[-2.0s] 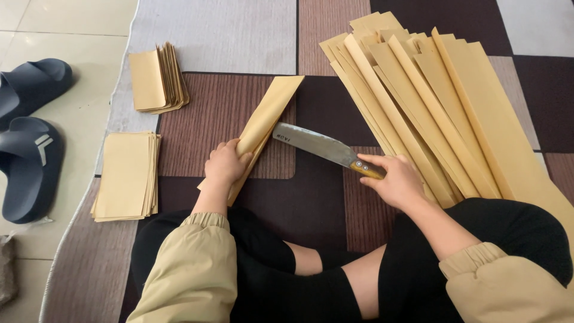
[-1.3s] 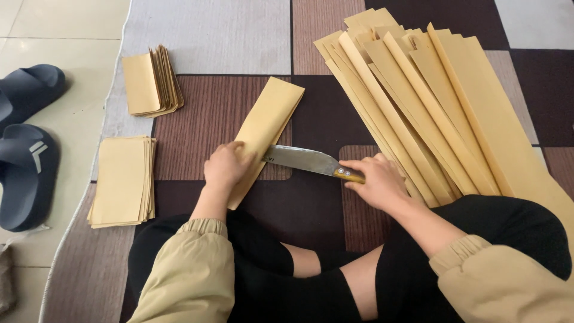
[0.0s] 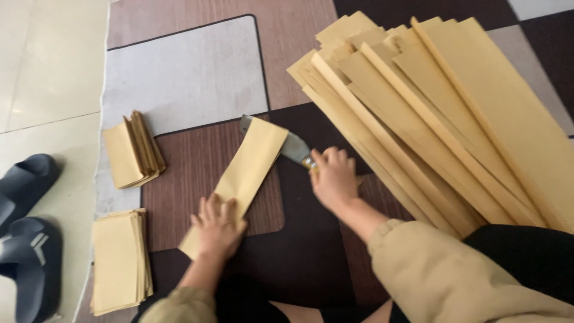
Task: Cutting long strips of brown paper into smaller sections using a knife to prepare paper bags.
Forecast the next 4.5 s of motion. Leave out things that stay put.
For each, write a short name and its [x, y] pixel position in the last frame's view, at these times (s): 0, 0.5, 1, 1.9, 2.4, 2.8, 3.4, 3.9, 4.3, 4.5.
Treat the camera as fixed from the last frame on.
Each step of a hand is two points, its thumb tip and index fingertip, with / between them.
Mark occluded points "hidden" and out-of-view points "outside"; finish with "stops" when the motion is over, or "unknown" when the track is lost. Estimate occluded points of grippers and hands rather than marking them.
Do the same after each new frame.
knife with wooden handle: [300, 153] [285, 179] [283, 165] [325, 143] [315, 175] stops
brown paper strip: [242, 179] [218, 199] [219, 196] [216, 194] [222, 182] [228, 180] [252, 214] [270, 230] [276, 199] [284, 197]
left hand: [243, 222]/[233, 202] [280, 191]/[260, 160] [276, 176]/[262, 153] [251, 176]/[230, 151] [235, 200]/[204, 175] [230, 201]/[215, 177] [257, 221]/[251, 191] [253, 200]/[256, 190] [248, 197]/[274, 189] [246, 197]/[282, 190]
right hand: [313, 173]/[314, 154] [300, 198]/[309, 184] [297, 185]/[309, 172] [325, 168]/[348, 141] [308, 242]/[307, 231] [301, 239]/[296, 227] [301, 212]/[271, 202] [295, 246]/[287, 248] [287, 225]/[292, 219] [289, 224]/[298, 218]

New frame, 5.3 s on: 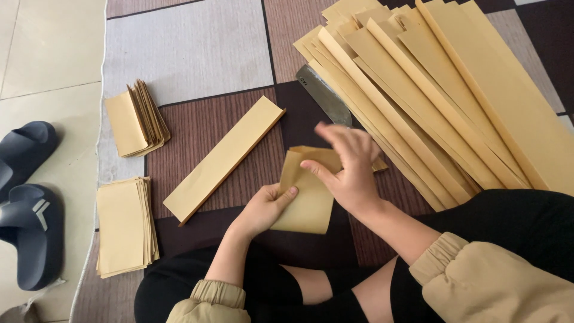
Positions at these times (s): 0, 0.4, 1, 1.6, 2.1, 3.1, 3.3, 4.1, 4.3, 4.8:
knife with wooden handle: [337, 111] [337, 111] [337, 111] [337, 111] [337, 111] [337, 111] [337, 111] [336, 116] [338, 118] [300, 157]
brown paper strip: [307, 193] [311, 200] [313, 202] [318, 194] [308, 160] [320, 219] [324, 217] [279, 175] [277, 176] [222, 160]
left hand: [301, 185]/[304, 200] [306, 196]/[307, 210] [306, 196]/[303, 216] [316, 218]/[309, 220] [281, 162]/[283, 170] [299, 179]/[295, 176] [300, 183]/[297, 179] [267, 160]/[274, 166] [262, 163]/[274, 165] [218, 164]/[214, 159]
right hand: [300, 165]/[317, 128] [307, 157]/[309, 157] [317, 151]/[316, 155] [323, 145]/[326, 150] [351, 122]/[351, 128] [294, 176]/[294, 163] [304, 164]/[307, 167] [336, 132]/[352, 125] [347, 150]/[357, 126] [332, 186]/[347, 156]

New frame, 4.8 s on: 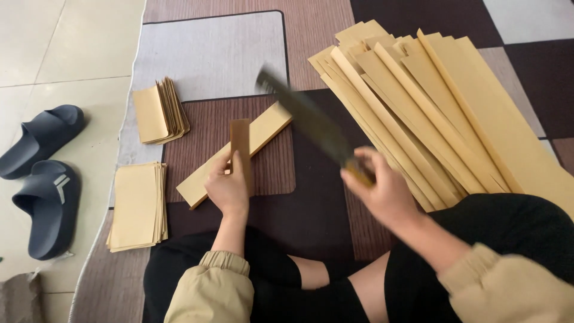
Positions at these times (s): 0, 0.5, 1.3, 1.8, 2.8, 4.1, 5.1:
knife with wooden handle: [323, 133] [315, 174] [331, 184] [328, 183] [329, 168] [319, 157] [330, 143]
brown paper strip: [240, 151] [234, 142] [263, 169] [274, 179] [291, 168] [285, 161] [289, 172]
left hand: [237, 154]/[234, 149] [237, 156]/[237, 152] [280, 182]/[279, 180] [294, 194]/[258, 163] [296, 182]/[254, 150] [304, 182]/[305, 161] [295, 185]/[262, 164]
right hand: [340, 177]/[354, 153] [341, 206]/[342, 184] [349, 210]/[353, 194] [343, 201]/[344, 184] [336, 190]/[346, 172] [322, 172]/[331, 159] [323, 180]/[331, 162]

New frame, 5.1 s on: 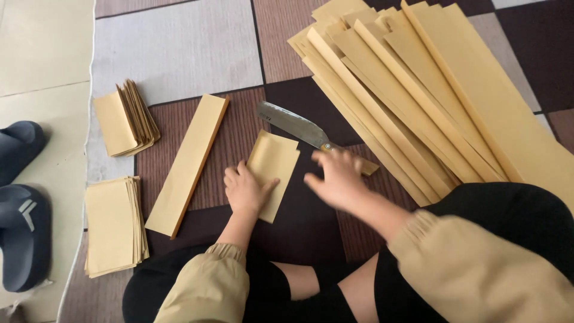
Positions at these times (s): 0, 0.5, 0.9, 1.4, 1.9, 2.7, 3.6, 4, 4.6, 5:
brown paper strip: [272, 169] [281, 194] [279, 185] [277, 193] [290, 189] [279, 159] [107, 127] [115, 123] stops
brown paper strip: [187, 165] [187, 165] [187, 165] [187, 165] [187, 165] [187, 165] [187, 165] [170, 111] [322, 209] [269, 204]
left hand: [279, 182]/[243, 163] [285, 196]/[278, 190] [260, 187]/[260, 183] [270, 180]/[274, 181] [280, 189]/[286, 173] [277, 189]/[270, 191] [97, 141]/[98, 138] [190, 129]/[167, 129] [254, 155]/[253, 160] [261, 185]/[264, 174]
right hand: [307, 178]/[315, 157] [294, 187]/[311, 177] [316, 168]/[314, 174] [306, 199]/[286, 204] [298, 186]/[304, 145] [318, 166]/[317, 155] [292, 203]/[284, 201] [287, 203]/[281, 202] [309, 176]/[287, 159] [300, 192]/[287, 192]

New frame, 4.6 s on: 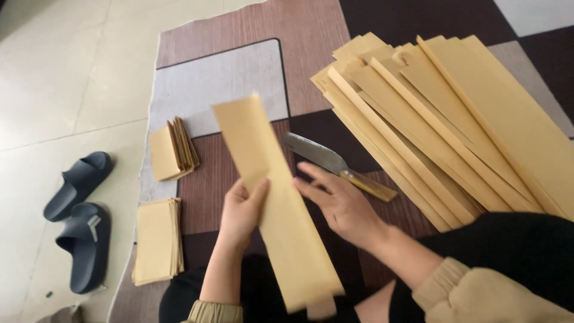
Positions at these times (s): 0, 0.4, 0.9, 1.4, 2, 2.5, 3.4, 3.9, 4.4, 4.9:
brown paper strip: [276, 202] [279, 209] [277, 177] [290, 194] [302, 202] [305, 206] [305, 222] [311, 193] [297, 186] [288, 188]
left hand: [268, 177]/[268, 181] [276, 204]/[280, 195] [268, 191]/[278, 175] [294, 193]/[294, 198] [310, 205]/[305, 198] [297, 186]/[300, 199] [308, 209]/[308, 217] [292, 220]/[291, 215] [252, 188]/[263, 194] [244, 184]/[253, 186]
right hand: [315, 195]/[294, 180] [311, 211]/[299, 211] [306, 200]/[308, 199] [297, 193]/[306, 191] [315, 181]/[323, 188] [311, 180]/[320, 183] [296, 194]/[298, 173] [336, 155]/[333, 159] [341, 156]/[335, 161] [335, 159]/[330, 162]

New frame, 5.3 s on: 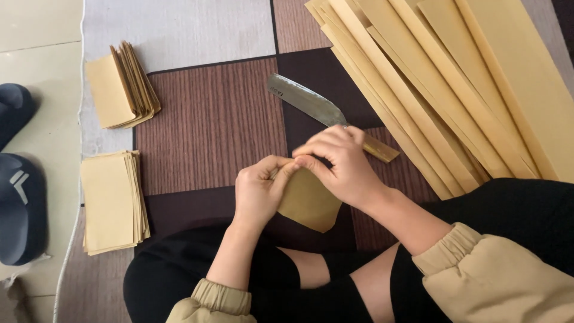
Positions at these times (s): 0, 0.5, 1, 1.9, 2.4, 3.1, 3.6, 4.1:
knife with wooden handle: [328, 115] [328, 115] [331, 128] [338, 258] [352, 245] [336, 244] [313, 185] [293, 159]
brown paper strip: [309, 199] [317, 174] [281, 165] [237, 137] [242, 146] stops
left hand: [298, 166]/[296, 168] [269, 150]/[274, 148] [277, 154]/[275, 160] [229, 162]/[216, 147] [255, 169]/[235, 155] [247, 179]/[240, 149] [257, 176]/[241, 150] [256, 151]/[239, 151]
right hand: [294, 160]/[299, 156] [341, 118]/[334, 130] [348, 132]/[364, 111] [354, 219]/[345, 198] [357, 219]/[350, 199] [346, 218]/[340, 194] [325, 183]/[338, 173] [298, 173]/[309, 159]

